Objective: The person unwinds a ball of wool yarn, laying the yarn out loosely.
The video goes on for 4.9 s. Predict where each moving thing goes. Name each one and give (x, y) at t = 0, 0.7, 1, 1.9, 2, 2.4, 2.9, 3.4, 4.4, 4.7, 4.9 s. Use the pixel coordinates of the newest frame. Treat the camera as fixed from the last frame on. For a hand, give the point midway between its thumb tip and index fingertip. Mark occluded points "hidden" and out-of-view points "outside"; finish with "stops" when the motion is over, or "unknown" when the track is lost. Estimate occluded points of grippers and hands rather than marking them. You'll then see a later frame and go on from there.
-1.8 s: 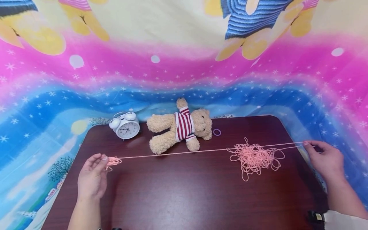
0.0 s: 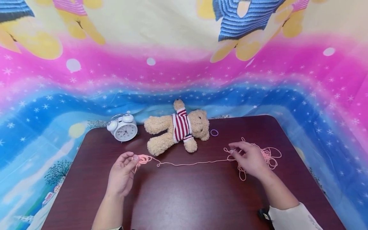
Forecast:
left hand: (133, 155) (153, 158) (162, 160) (162, 159) (160, 159) (154, 159) (146, 159) (138, 158) (121, 158) (115, 158) (111, 159)
right hand: (227, 148) (195, 155) (184, 160) (186, 163) (188, 162) (198, 161) (211, 159) (228, 157) (271, 151) (285, 146) (293, 145)

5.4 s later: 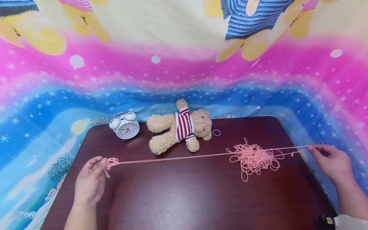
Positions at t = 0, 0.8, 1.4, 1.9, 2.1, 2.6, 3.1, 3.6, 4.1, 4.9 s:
left hand: (102, 159) (122, 161) (144, 171) (145, 170) (145, 166) (151, 162) (162, 161) (162, 161) (152, 160) (127, 157)
right hand: (307, 148) (284, 148) (266, 149) (252, 150) (241, 152) (211, 158) (184, 165) (177, 168) (188, 166) (219, 160)

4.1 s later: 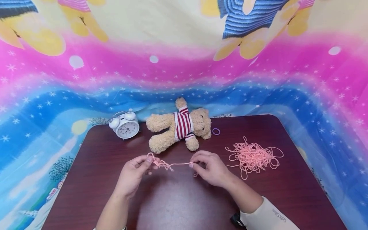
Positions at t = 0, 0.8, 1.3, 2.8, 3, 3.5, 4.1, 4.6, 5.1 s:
left hand: (152, 159) (126, 156) (115, 158) (122, 182) (124, 177) (114, 164) (102, 163) (119, 160) (156, 162)
right hand: (187, 165) (218, 158) (238, 155) (261, 146) (261, 147) (258, 147) (271, 142) (283, 142) (284, 142)

